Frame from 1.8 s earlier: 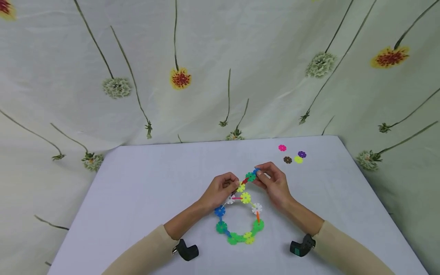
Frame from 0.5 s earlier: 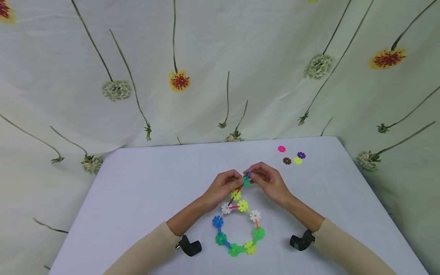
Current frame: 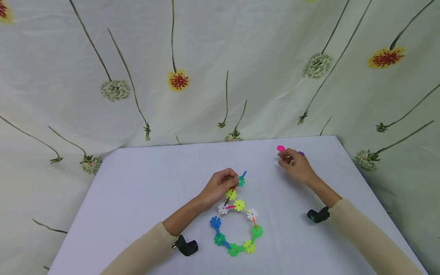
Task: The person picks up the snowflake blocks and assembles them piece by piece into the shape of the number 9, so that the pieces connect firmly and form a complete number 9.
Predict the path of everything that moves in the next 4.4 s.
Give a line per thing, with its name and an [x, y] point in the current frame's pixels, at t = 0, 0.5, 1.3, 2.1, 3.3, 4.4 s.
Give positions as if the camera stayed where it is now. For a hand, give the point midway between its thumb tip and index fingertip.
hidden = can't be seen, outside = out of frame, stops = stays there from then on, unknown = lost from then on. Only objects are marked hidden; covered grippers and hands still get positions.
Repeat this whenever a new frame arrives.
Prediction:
brown snowflake block: [285, 160] [285, 160] [268, 162] [247, 166] [245, 170] [246, 171]
right hand: [270, 158] [278, 158] [261, 159] [241, 164] [238, 168] [241, 169]

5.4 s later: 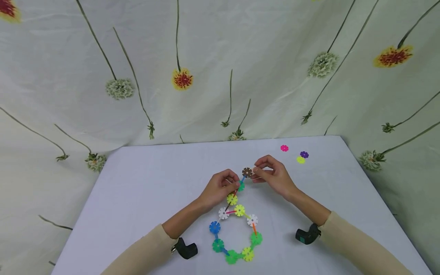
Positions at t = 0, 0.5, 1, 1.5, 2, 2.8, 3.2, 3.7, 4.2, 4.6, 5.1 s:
yellow snowflake block: [300, 160] [300, 159] [300, 159] [301, 160] [289, 161] [260, 172] [255, 172] stops
right hand: [247, 167] [278, 159] [291, 159] [292, 159] [281, 159] [252, 171] [247, 172] [245, 173] stops

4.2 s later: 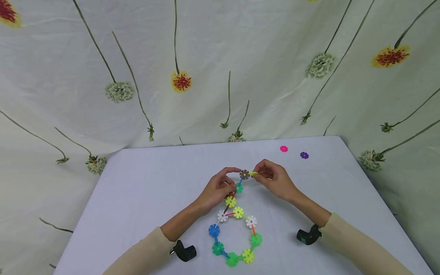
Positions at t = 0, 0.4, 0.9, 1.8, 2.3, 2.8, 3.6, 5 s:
multicolored snowflake block assembly: [235, 225] [235, 225] [235, 226] [233, 229] [233, 231] [236, 235] [235, 235] [236, 230]
yellow snowflake block: [253, 173] [252, 174] [252, 175] [250, 178] [248, 179] [248, 180] [247, 183] [253, 178]
left hand: [230, 177] [230, 178] [230, 179] [231, 180] [231, 180] [232, 180] [218, 213] [221, 207]
right hand: [244, 174] [244, 175] [244, 177] [243, 180] [240, 182] [240, 182] [240, 184] [237, 180]

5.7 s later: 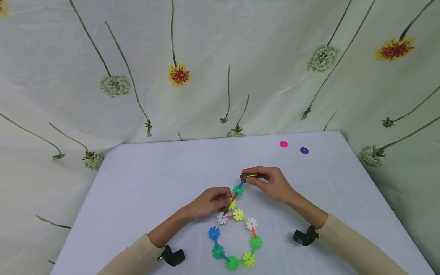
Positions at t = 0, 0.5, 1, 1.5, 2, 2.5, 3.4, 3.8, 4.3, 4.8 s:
yellow snowflake block: [252, 176] [252, 175] [250, 175] [247, 177] [244, 177] stops
pink snowflake block: [283, 144] [283, 144] [283, 144] [283, 144] [284, 144] [284, 143] [263, 165] [255, 173] [251, 175] [250, 177]
left hand: [223, 203] [222, 202] [230, 178] stops
right hand: [236, 177] [238, 176] [237, 176] [248, 169] [275, 145] [275, 143] [257, 163] [248, 170] [243, 174] [242, 175]

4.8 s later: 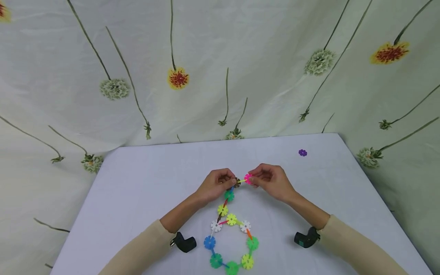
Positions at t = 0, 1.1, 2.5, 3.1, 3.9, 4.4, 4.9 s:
purple snowflake block: [302, 153] [302, 153] [275, 164] [259, 176] [257, 178] [258, 178] hidden
left hand: [228, 181] [226, 181] [228, 181] [228, 182] [227, 183] [227, 182] [207, 214]
right hand: [241, 177] [292, 154] [268, 163] [253, 176] [248, 179] [231, 181] [232, 183]

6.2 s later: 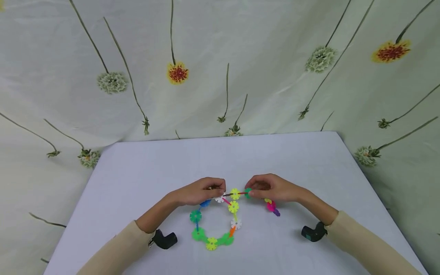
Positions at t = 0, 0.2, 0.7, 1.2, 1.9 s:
multicolored snowflake block assembly: [228, 215] [230, 214] [231, 207] [243, 179] [244, 167]
brown snowflake block: hidden hidden [269, 201] [278, 191] [269, 194]
yellow snowflake block: [268, 201] [271, 203] [273, 207] [279, 200] [265, 201]
pink snowflake block: [271, 206] [273, 208] [275, 215] [277, 206] [261, 208]
purple snowflake block: [276, 212] [278, 214] [278, 222] [276, 215] [256, 215]
left hand: [214, 194] [216, 194] [220, 186] [203, 168] [209, 161]
right hand: [239, 191] [231, 195] [233, 201] [244, 177] [244, 169]

